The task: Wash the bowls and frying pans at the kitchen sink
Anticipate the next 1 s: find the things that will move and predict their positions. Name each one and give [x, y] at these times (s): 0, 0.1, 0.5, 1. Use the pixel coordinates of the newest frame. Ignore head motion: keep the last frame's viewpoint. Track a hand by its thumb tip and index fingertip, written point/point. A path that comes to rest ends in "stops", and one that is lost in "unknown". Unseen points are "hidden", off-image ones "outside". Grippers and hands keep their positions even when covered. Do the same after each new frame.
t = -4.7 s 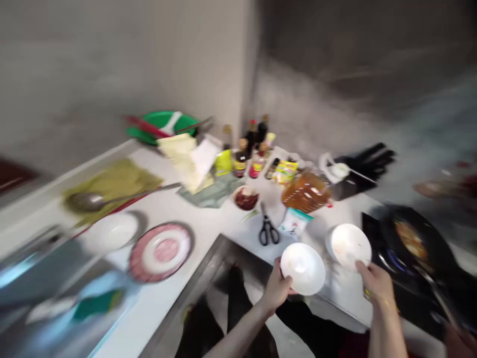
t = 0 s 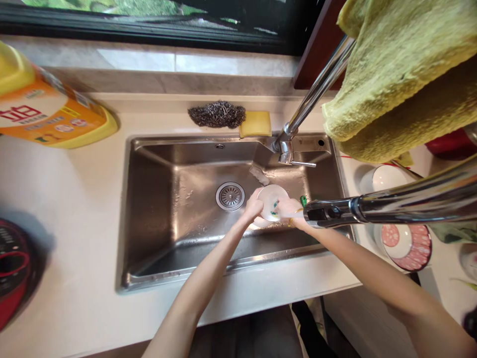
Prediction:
white bowl: [273, 203] [272, 203] [261, 197] [262, 193]
yellow and green sponge: [276, 208] [280, 198] [264, 187] [253, 198]
left hand: [263, 201]/[266, 189] [265, 203]/[269, 190] [258, 198]/[258, 186] [248, 184]/[251, 185]
right hand: [274, 210]/[272, 211] [276, 205]/[273, 206] [266, 196]/[262, 195] [251, 188]/[244, 188]

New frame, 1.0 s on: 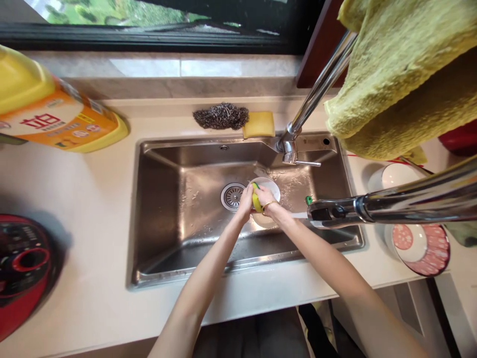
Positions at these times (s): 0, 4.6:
white bowl: [265, 193] [280, 195]
yellow and green sponge: [256, 198] [291, 204]
left hand: [252, 184]/[255, 185] [285, 193]/[288, 197]
right hand: [254, 188]/[247, 188] [284, 214]/[286, 200]

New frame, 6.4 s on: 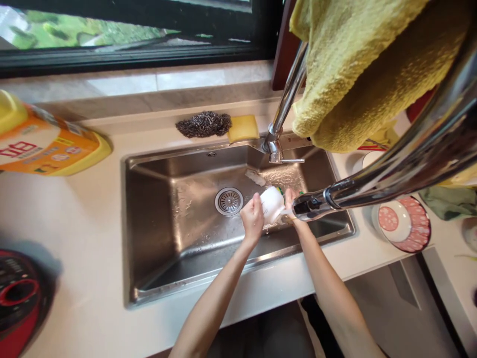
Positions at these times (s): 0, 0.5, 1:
left hand: [257, 194]/[257, 212] [262, 213]/[258, 211] [268, 218]/[259, 218]
right hand: [283, 186]/[276, 188] [277, 204]/[274, 204] [278, 196]/[275, 200]

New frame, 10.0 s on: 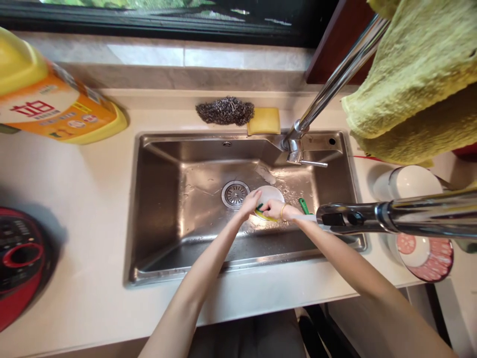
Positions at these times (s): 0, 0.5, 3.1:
white bowl: [269, 201] [267, 211] [299, 216]
yellow and green sponge: [267, 200] [270, 198] [310, 224]
left hand: [262, 193]/[265, 191] [263, 205]/[269, 195] [304, 215]/[301, 213]

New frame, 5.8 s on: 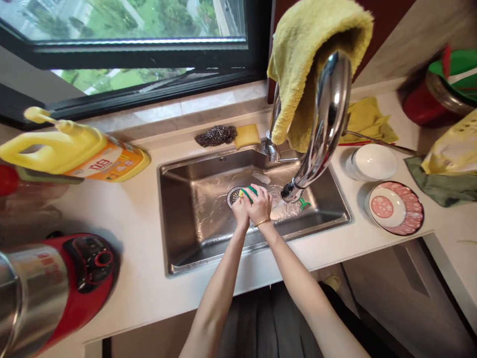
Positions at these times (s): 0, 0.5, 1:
white bowl: [250, 202] [271, 208] [283, 197]
yellow and green sponge: [249, 194] [288, 211] [292, 208]
left hand: [247, 194]/[249, 204] [257, 194]/[261, 198] [280, 194]/[276, 191]
right hand: [245, 193]/[244, 187] [281, 195]/[280, 202] [299, 192]/[288, 193]

